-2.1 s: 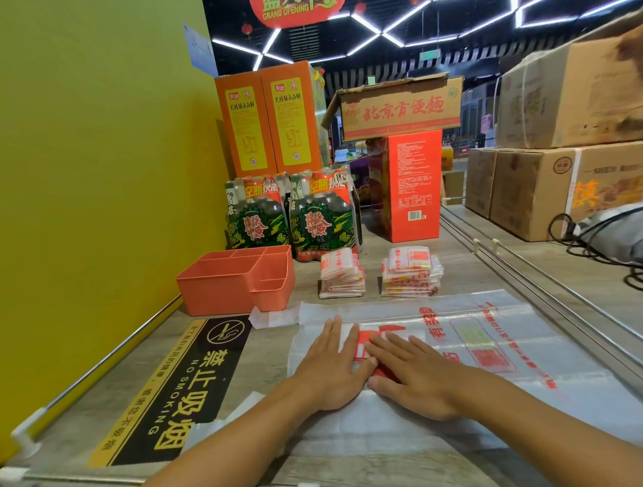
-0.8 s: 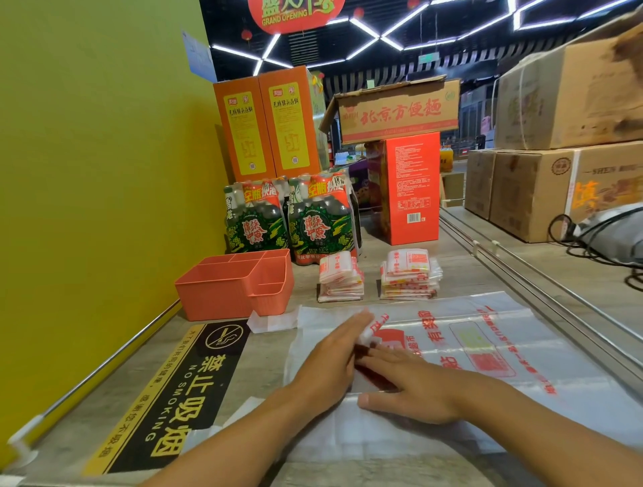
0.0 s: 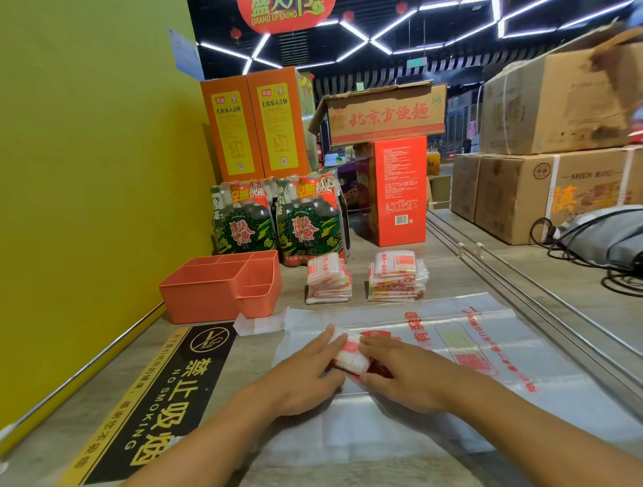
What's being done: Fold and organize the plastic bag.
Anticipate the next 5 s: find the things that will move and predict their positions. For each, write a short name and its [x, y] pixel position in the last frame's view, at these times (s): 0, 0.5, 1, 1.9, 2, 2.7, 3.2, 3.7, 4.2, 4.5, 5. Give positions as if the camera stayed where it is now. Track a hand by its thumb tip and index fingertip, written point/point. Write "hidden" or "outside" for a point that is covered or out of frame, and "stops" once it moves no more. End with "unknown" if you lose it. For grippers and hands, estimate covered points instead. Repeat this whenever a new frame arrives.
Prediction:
white plastic bag with red print: [352, 355] [355, 347] [358, 336] [393, 254] [394, 263] [394, 270] [394, 273] [395, 265] stops
left hand: [341, 371]/[348, 330] [346, 357]/[358, 335] [353, 345]/[358, 333] [385, 263]/[392, 248] [390, 276]/[388, 255] [388, 289]/[389, 265] [389, 290]/[389, 268] [389, 289]/[390, 261] [384, 296]/[386, 260] [364, 398]/[383, 362] [375, 467]/[380, 418]
right hand: [358, 375]/[353, 353] [363, 370]/[353, 330] [370, 341]/[360, 338] [407, 266]/[394, 252] [404, 276]/[395, 258] [396, 293]/[396, 268] [395, 288]/[395, 266] [403, 288]/[396, 253] [409, 284]/[403, 244] [417, 408]/[390, 361] [424, 464]/[393, 405]

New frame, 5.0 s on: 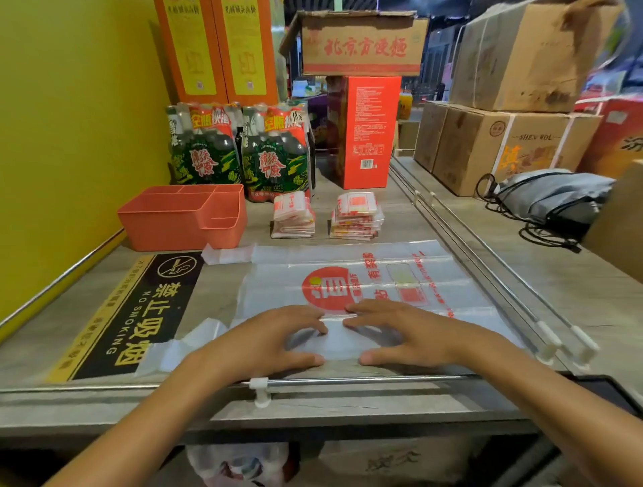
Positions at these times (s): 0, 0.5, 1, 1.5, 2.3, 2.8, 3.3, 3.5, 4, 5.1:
white plastic bag with red print: [357, 293] [356, 298] [355, 301] [346, 293] [347, 303] [345, 301] [357, 225] [358, 236] [345, 304] [358, 315]
left hand: [326, 360]/[332, 328] [318, 335]/[326, 330] [306, 322]/[320, 302] [259, 299]/[289, 281] [290, 312]/[291, 318] [260, 292]/[286, 280] [180, 151]/[241, 116] [219, 155]/[263, 126] [260, 288]/[271, 286] [326, 318]/[332, 289]
right hand: [362, 357]/[343, 319] [359, 356]/[345, 321] [369, 325]/[355, 306] [392, 295]/[370, 275] [376, 332]/[373, 322] [404, 304]/[378, 287] [471, 147]/[440, 122] [439, 151]/[418, 131] [403, 291]/[389, 264] [417, 306]/[414, 282]

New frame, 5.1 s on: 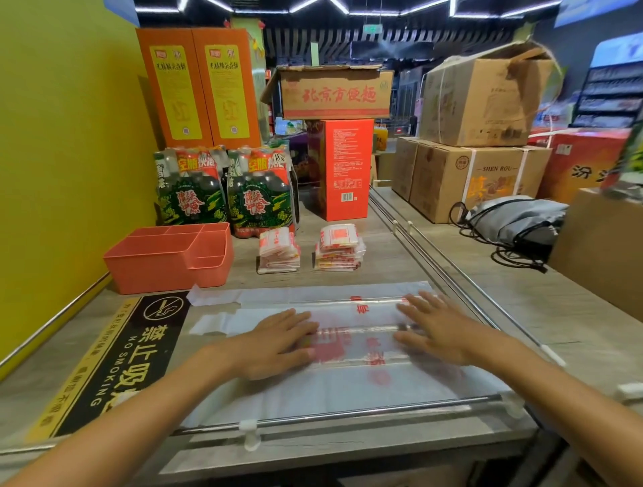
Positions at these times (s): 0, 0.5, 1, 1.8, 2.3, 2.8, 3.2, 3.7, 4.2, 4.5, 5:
white plastic bag with red print: [347, 345] [340, 336] [338, 341] [325, 339] [310, 329] [317, 331] [329, 330] [344, 327] [330, 330] [334, 325] [326, 329]
left hand: [312, 352]/[318, 322] [320, 403]/[334, 344] [319, 399]/[324, 371] [271, 354]/[284, 353] [224, 321]/[241, 309] [308, 344]/[306, 310] [313, 344]/[308, 312] [310, 343]/[307, 313] [309, 337]/[304, 312] [315, 350]/[319, 322] [260, 333]/[271, 334]
right hand: [398, 335]/[395, 311] [361, 391]/[347, 339] [349, 395]/[336, 367] [370, 345]/[357, 339] [379, 320]/[368, 305] [323, 334]/[322, 299] [340, 336]/[344, 307] [403, 325]/[421, 299] [354, 360]/[343, 325] [355, 332]/[352, 335] [383, 319]/[380, 324]

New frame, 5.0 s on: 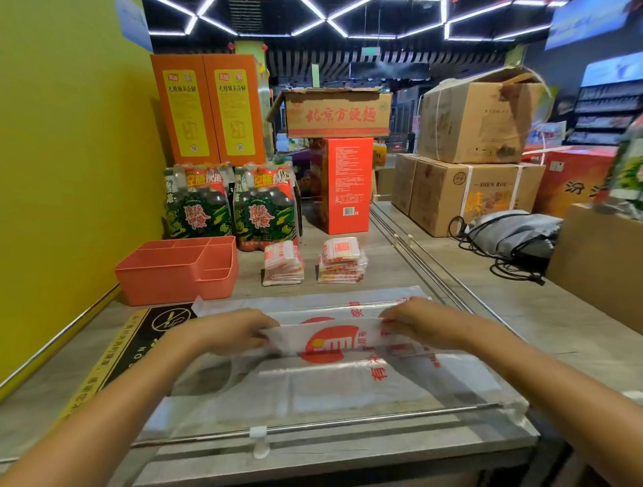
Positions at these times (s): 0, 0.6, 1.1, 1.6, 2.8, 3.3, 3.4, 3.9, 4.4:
left hand: [267, 343]/[278, 345] [207, 330]/[222, 326] [308, 354]/[309, 316] [313, 370]/[306, 334] [306, 361]/[312, 334] [258, 346]/[267, 337] [259, 341]/[262, 343] [246, 338]/[265, 327] [207, 331]/[228, 313]
right hand: [386, 330]/[383, 334] [397, 316]/[392, 308] [326, 340]/[314, 315] [340, 363]/[346, 328] [353, 363]/[359, 326] [303, 356]/[302, 335] [300, 352]/[297, 335] [296, 346]/[290, 327] [298, 351]/[299, 348]

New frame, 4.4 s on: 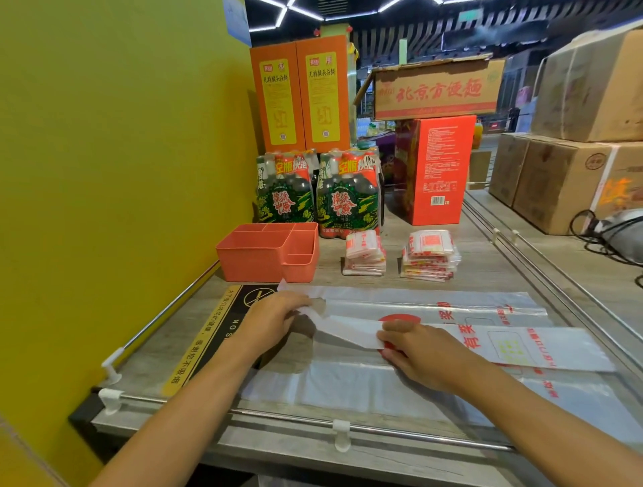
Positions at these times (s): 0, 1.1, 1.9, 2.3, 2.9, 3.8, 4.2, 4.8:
white plastic bag with red print: [432, 340] [441, 341] [446, 340] [456, 343] [447, 339] [452, 342] stops
left hand: [292, 314]/[311, 298] [347, 324]/[345, 327] [338, 317]/[324, 309] [357, 303]/[358, 305] [339, 316]/[335, 297] [381, 352]/[387, 321] [366, 330]/[352, 301] [366, 328]/[375, 318]
right hand: [381, 347]/[381, 344] [362, 365]/[352, 331] [363, 367]/[355, 330] [365, 366]/[360, 325] [392, 352]/[384, 322] [410, 369]/[402, 331] [391, 369]/[382, 331] [396, 370]/[387, 326]

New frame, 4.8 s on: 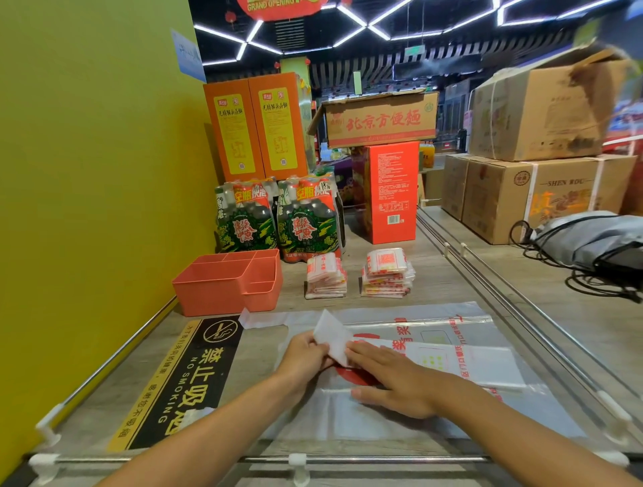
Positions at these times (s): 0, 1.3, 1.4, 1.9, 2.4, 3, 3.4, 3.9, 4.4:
white plastic bag with red print: [407, 356] [388, 356] [388, 356] [374, 350] [362, 349] [364, 352] [362, 349] [356, 343] [345, 342]
left hand: [326, 352]/[335, 341] [343, 360]/[327, 329] [339, 358]/[325, 329] [334, 349]/[343, 335] [341, 343]/[350, 321] [360, 375]/[354, 337] [347, 360]/[349, 330] [347, 349]/[344, 324] [315, 329]/[315, 316]
right hand: [354, 392]/[345, 348] [361, 393]/[352, 355] [361, 394]/[352, 355] [360, 390]/[352, 351] [360, 388]/[350, 355] [368, 389]/[358, 348] [367, 389]/[358, 343] [365, 389]/[358, 346] [375, 383]/[366, 347]

